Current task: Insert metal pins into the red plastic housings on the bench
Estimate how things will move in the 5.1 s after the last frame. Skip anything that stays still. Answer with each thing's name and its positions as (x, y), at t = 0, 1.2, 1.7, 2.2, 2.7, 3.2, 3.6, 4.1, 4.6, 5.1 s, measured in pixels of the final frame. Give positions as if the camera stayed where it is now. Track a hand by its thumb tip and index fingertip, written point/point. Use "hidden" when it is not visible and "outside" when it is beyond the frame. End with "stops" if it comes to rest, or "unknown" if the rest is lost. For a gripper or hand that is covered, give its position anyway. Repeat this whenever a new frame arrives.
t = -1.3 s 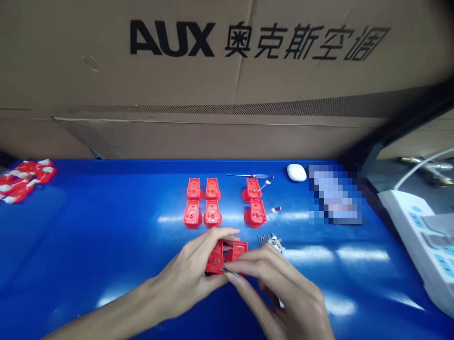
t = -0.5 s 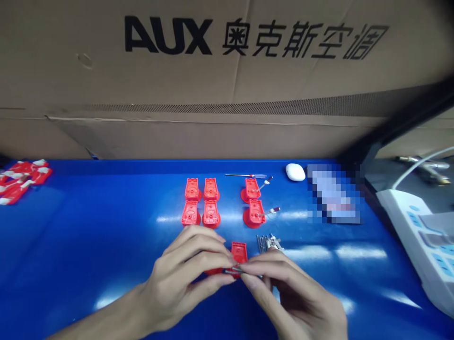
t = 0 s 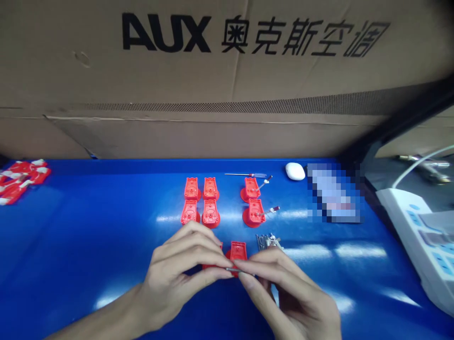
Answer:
red plastic housing: (238, 255) (238, 255) (238, 255) (238, 255) (238, 255) (238, 255) (238, 255) (238, 255) (240, 256) (239, 246)
thin metal pin: (236, 270) (247, 286) (247, 284) (268, 260) (266, 249) hidden hidden hidden hidden hidden
left hand: (230, 275)/(235, 271) (233, 286)/(247, 286) (233, 283)/(246, 285) (232, 279)/(240, 254) (225, 267)/(236, 247) (224, 266)/(235, 248) (226, 277)/(232, 235) (213, 277)/(230, 236) (224, 277)/(236, 239) (225, 278)/(237, 241)

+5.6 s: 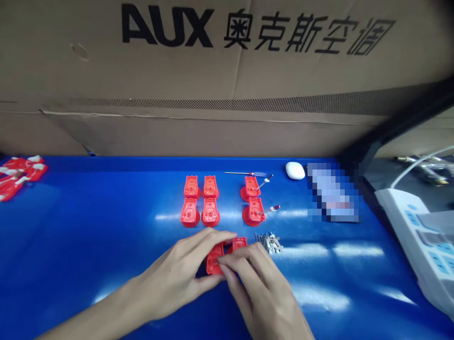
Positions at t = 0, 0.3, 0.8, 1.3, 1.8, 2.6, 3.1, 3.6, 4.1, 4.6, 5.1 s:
right hand: (232, 269)/(219, 270) (225, 266)/(218, 269) (225, 265)/(218, 269) (229, 270)/(217, 269) (294, 260)/(288, 255) (282, 254)/(279, 249) (271, 246)/(265, 241) (278, 246)/(270, 235) (269, 243)/(265, 239) (266, 239)/(261, 234) (271, 255)/(265, 247)

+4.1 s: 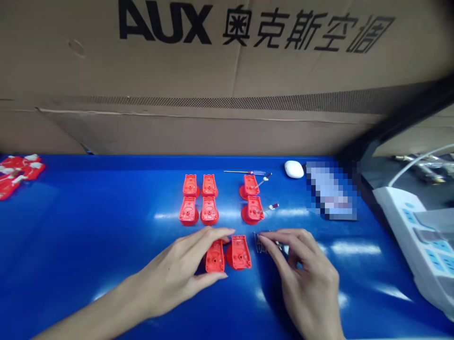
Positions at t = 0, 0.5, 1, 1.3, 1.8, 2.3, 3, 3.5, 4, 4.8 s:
red plastic housing: (215, 257) (215, 257) (214, 256) (214, 256) (214, 247) (232, 184) (229, 181) (229, 180) (229, 180) hidden
red plastic housing: (240, 252) (240, 252) (240, 252) (240, 252) (240, 247) (233, 222) (232, 210) (230, 206) (230, 206) (232, 209)
left hand: (223, 277)/(234, 236) (222, 277)/(234, 237) (217, 278)/(231, 233) (210, 267)/(227, 231) (212, 260)/(215, 216) (233, 192)/(237, 157) (232, 189)/(237, 158) (231, 185)/(236, 160) (232, 185)/(234, 162) (255, 181)/(262, 168)
right hand: (267, 241)/(263, 238) (265, 238)/(260, 232) (269, 253)/(264, 245) (247, 274)/(241, 256) (247, 264)/(240, 251) (243, 238)/(236, 226) (241, 221)/(234, 214) (239, 216)/(233, 210) (239, 216)/(233, 205) (249, 212)/(262, 222)

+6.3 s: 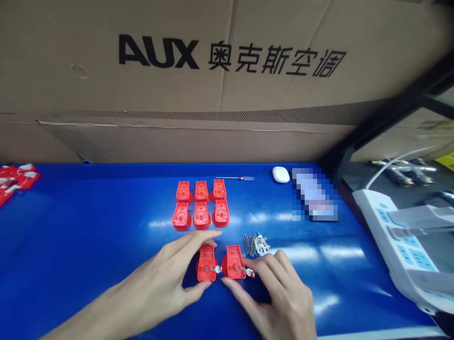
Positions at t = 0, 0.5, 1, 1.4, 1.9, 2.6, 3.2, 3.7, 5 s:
red plastic housing: (235, 263) (234, 261) (236, 260) (234, 260) (234, 260) (234, 260) (228, 258) (225, 255) (225, 256)
small white plastic clip: (218, 269) (220, 266) (222, 265) (221, 263) (220, 264) (220, 264) (220, 264) (220, 264) (263, 249)
left hand: (205, 278)/(220, 235) (210, 276)/(219, 235) (212, 274)/(222, 231) (210, 274)/(222, 232) (217, 282)/(226, 234) (230, 279)/(227, 239) (227, 275)/(236, 239) (222, 270)/(230, 239) (223, 273)/(232, 242)
right hand: (231, 278)/(243, 268) (230, 275)/(242, 265) (234, 274)/(242, 262) (232, 275)/(241, 262) (240, 287)/(244, 258) (257, 275)/(251, 270) (260, 274)/(251, 272) (234, 275)/(225, 259) (268, 253)/(268, 249)

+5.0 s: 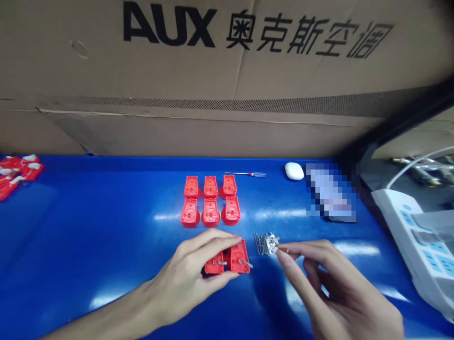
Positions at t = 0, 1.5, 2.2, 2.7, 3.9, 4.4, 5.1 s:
red plastic housing: (214, 263) (214, 263) (217, 247) stops
small white plastic clip: (277, 249) (298, 250) (273, 255) (235, 276) (228, 273) stops
small white plastic clip: hidden (298, 269) (281, 278) hidden (287, 246) (285, 240) hidden
left hand: (234, 274)/(245, 241) (234, 274)/(244, 242) (234, 274)/(242, 240) (237, 286)/(234, 275) (224, 267)/(232, 268) stops
right hand: (287, 256)/(284, 251) (292, 250)/(292, 248) (274, 253)/(273, 258) (240, 265)/(237, 269) (295, 247)/(296, 245) (295, 250)/(295, 243) (290, 247)/(286, 243)

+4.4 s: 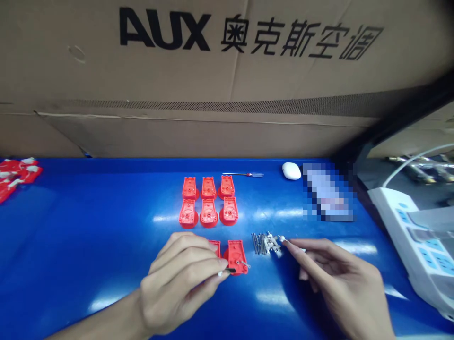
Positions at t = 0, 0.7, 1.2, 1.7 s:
small white plastic clip: (226, 272) (227, 272) (232, 273) (235, 282)
left hand: (222, 268)/(230, 267) (223, 269)/(229, 267) (226, 272)/(231, 270) (223, 282)/(234, 277)
right hand: (292, 249)/(293, 243) (288, 246)/(283, 243) (290, 252)/(287, 247) (247, 287)/(245, 286)

